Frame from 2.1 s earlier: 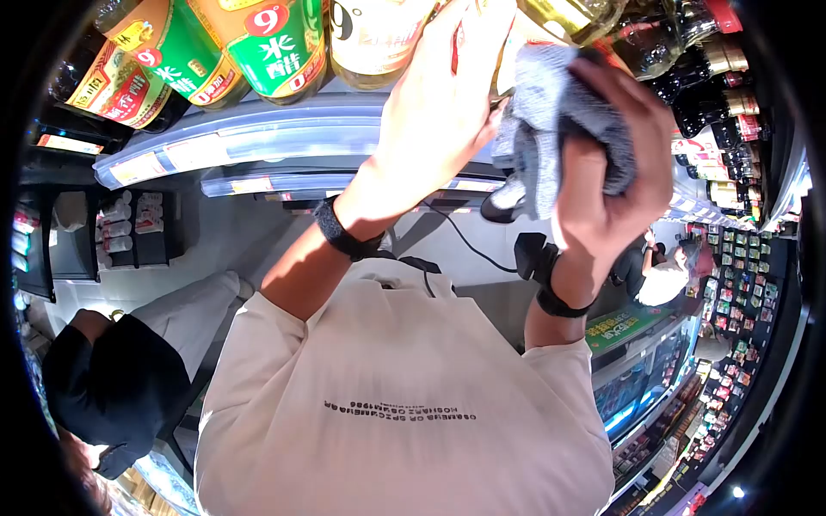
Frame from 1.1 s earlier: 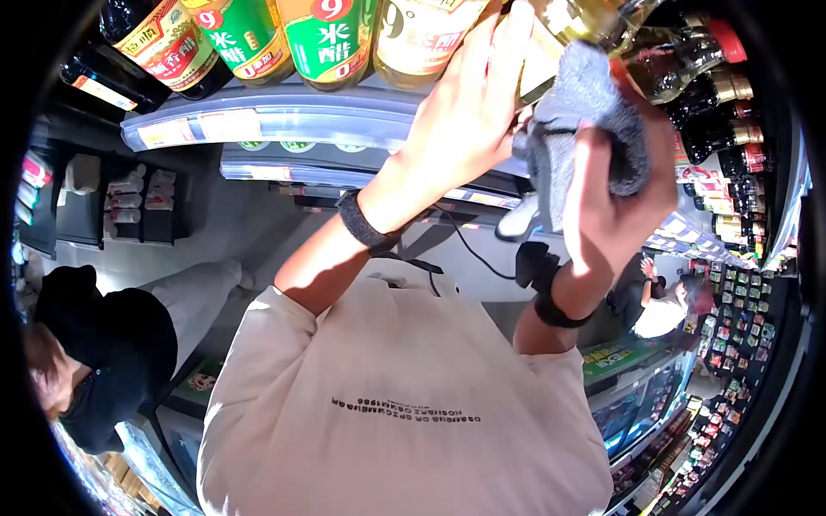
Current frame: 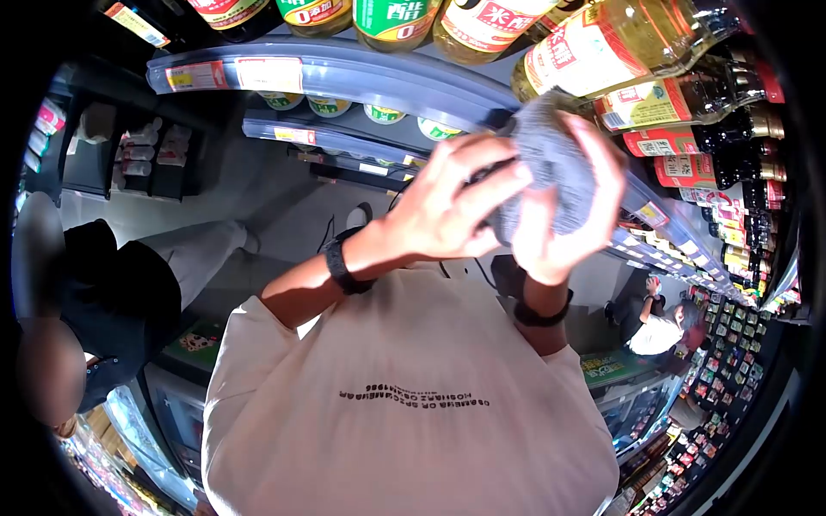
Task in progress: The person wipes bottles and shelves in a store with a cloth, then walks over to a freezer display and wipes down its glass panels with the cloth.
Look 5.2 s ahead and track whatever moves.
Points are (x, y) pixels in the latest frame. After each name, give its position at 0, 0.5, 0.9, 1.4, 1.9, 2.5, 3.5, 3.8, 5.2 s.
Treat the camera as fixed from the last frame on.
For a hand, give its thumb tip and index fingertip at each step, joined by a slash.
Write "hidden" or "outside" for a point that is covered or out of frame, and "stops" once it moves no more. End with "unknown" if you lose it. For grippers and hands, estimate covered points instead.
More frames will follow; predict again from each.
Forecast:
grey and blue cleaning cloth: (549, 161) (456, 148) (340, 118) (544, 167) (494, 154) (541, 179) (448, 153) (334, 119) (195, 117)
left hand: (517, 213)/(528, 168) (435, 180)/(421, 135) (349, 148)/(329, 106) (515, 204)/(526, 165) (512, 208)/(508, 174) (497, 210)/(524, 159) (419, 160)/(458, 130) (299, 119)/(322, 98) (176, 105)/(206, 90)
right hand: (546, 168)/(576, 118) (439, 153)/(448, 101) (340, 163)/(321, 99) (529, 186)/(552, 153) (485, 186)/(511, 149) (522, 192)/(548, 159) (410, 160)/(438, 142) (302, 142)/(304, 124) (183, 140)/(168, 115)

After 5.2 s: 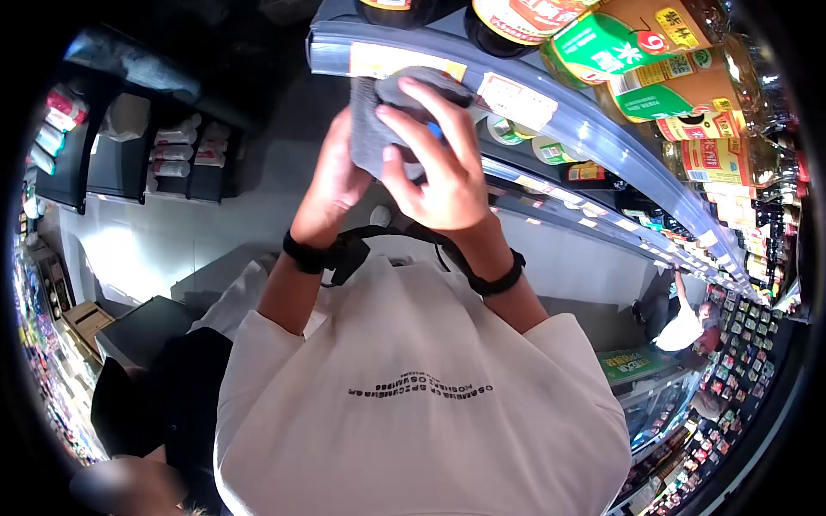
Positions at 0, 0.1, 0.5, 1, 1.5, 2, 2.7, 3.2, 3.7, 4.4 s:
grey and blue cleaning cloth: (394, 119) (360, 110) (454, 125) (504, 134) (246, 58) outside outside outside outside outside
left hand: (346, 94)/(384, 85) (309, 90)/(351, 76) (445, 93)/(466, 89) (480, 116)/(491, 131) (239, 42)/(247, 22) (309, 9)/outside outside outside outside outside
right hand: (384, 146)/(376, 109) (353, 147)/(341, 105) (473, 151)/(477, 119) (486, 143)/(503, 116) (323, 78)/(309, 50) (365, 3)/outside (375, 11)/outside (377, 10)/outside (377, 8)/outside (388, 13)/outside

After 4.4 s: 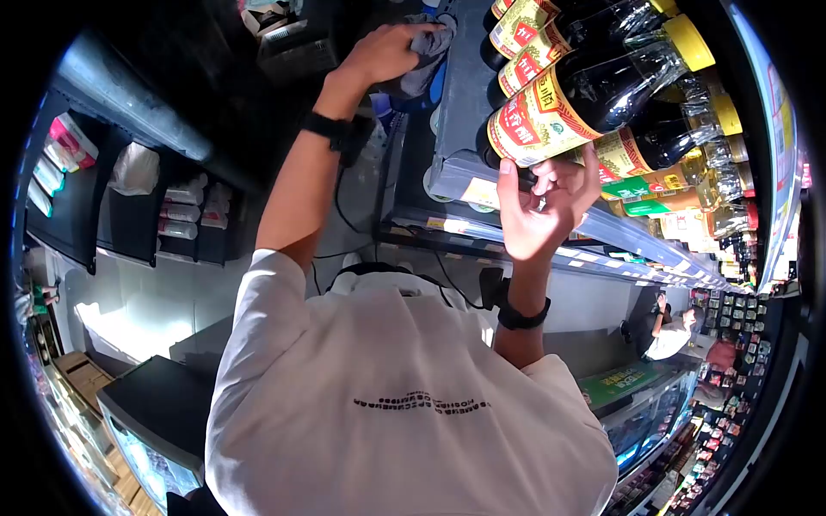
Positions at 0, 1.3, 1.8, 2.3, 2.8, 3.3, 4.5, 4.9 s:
grey and blue cleaning cloth: (429, 54) (441, 104) (451, 115) (459, 76) (545, 89) (644, 83) (359, 146) (405, 185)
left hand: (409, 57)/(440, 34) (398, 125)/(466, 102) (397, 151)/(470, 130) (436, 110)/(506, 45) (553, 153)/(552, 37) (618, 115)/outside (367, 116)/(362, 97) (407, 191)/(417, 163)
right hand: (505, 166)/(584, 141) (544, 160)/(614, 152) (507, 138)/(617, 131) (508, 128)/(614, 122) (517, 135)/(613, 122) (505, 147)/(596, 121) (539, 210)/(546, 199) (541, 207)/(555, 192)

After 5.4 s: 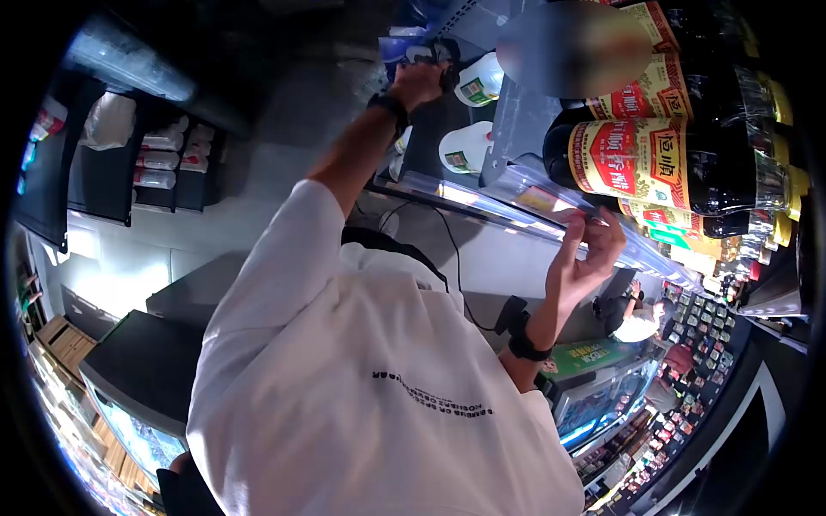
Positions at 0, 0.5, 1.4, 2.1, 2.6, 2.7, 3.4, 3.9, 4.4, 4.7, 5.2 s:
grey and blue cleaning cloth: (439, 62) (432, 69) (458, 231) (540, 235) (520, 230) (530, 229) (486, 234) (498, 238) (439, 213) (421, 206) (463, 230)
left hand: (441, 80)/(447, 65) (433, 92)/(439, 74) (473, 234)/(455, 219) (445, 189)/(449, 172) (439, 186)/(440, 177) (440, 185)/(439, 178) (488, 237)/(516, 213) (499, 226)/(511, 206) (448, 197)/(442, 173) (429, 192)/(420, 168) (458, 223)/(461, 201)
right hand: (581, 215)/(604, 205) (572, 221)/(601, 205) (462, 251)/(461, 229) (539, 235)/(558, 225) (520, 221)/(537, 211) (529, 223)/(546, 215) (481, 234)/(491, 205) (569, 232)/(589, 235) (569, 224)/(586, 225) (570, 219)/(587, 221) (563, 231)/(575, 235)

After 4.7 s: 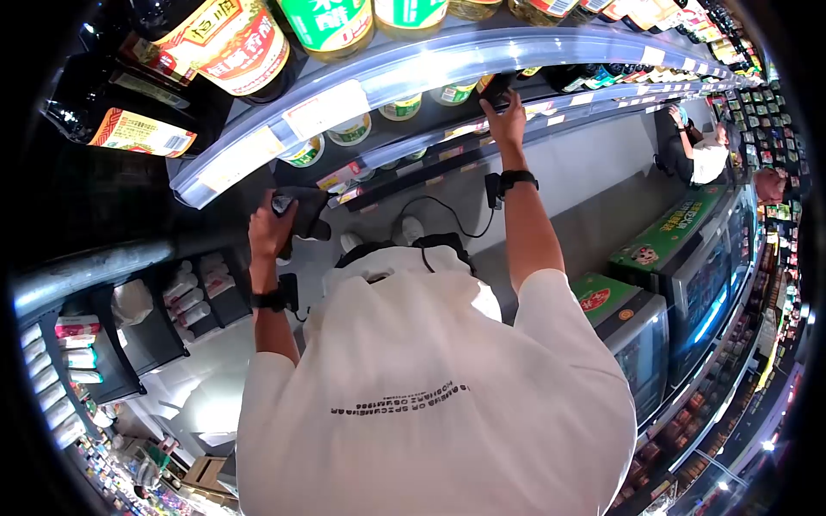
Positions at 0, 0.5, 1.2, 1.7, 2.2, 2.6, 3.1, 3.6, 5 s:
grey and blue cleaning cloth: (302, 213) (338, 205) (375, 182) (408, 160) (432, 145) (415, 152) (397, 163) (405, 157) (416, 162)
left hand: (295, 199)/(278, 188) (326, 204)/(317, 185) (361, 190)/(353, 166) (345, 197)/(341, 171) (296, 191)/(292, 183) (300, 187)/(299, 178) (325, 180)/(331, 167) (332, 184)/(331, 166) (392, 196)/(396, 202)
right hand: (481, 98)/(505, 84) (485, 115)/(506, 107) (435, 146)/(451, 124) (413, 160)/(416, 129) (429, 145)/(441, 120) (411, 145)/(415, 124) (398, 154)/(405, 135) (390, 161)/(399, 135) (425, 176)/(418, 155)

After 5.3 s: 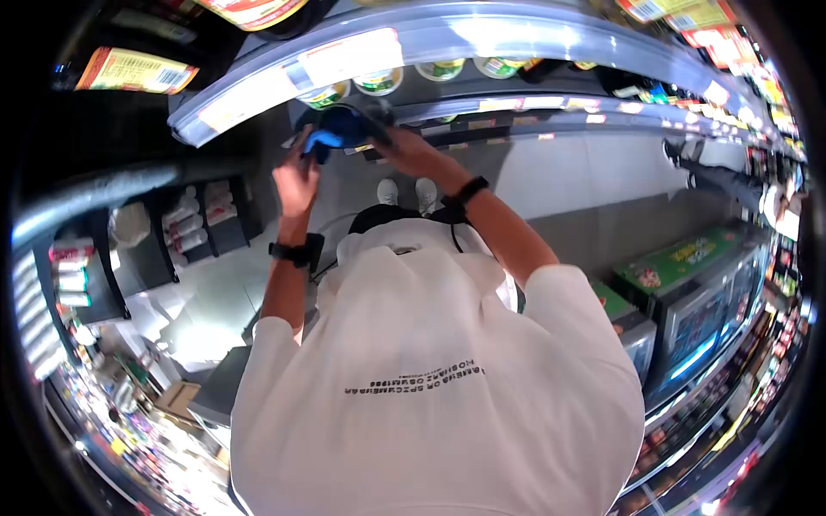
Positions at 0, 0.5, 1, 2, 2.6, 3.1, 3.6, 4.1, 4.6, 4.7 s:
grey and blue cleaning cloth: (346, 126) (444, 117) (431, 124) (596, 291) (581, 351) (570, 375) (600, 365) (594, 374) (639, 353) (641, 356)
left hand: (314, 154)/(312, 126) (418, 142)/(428, 99) (405, 133)/(412, 102) (596, 258)/(601, 262) (603, 336)/(598, 330) (599, 381)/(597, 369) (602, 368)/(601, 365) (609, 362)/(603, 372) (646, 337)/(647, 342) (648, 340)/(649, 345)
right hand: (365, 146)/(368, 137) (460, 122)/(465, 115) (415, 145)/(417, 142) (603, 310)/(589, 295) (557, 379)/(557, 364) (559, 376)/(557, 371) (594, 368)/(593, 373) (583, 372)/(577, 381) (632, 356)/(628, 358) (631, 362)/(626, 362)

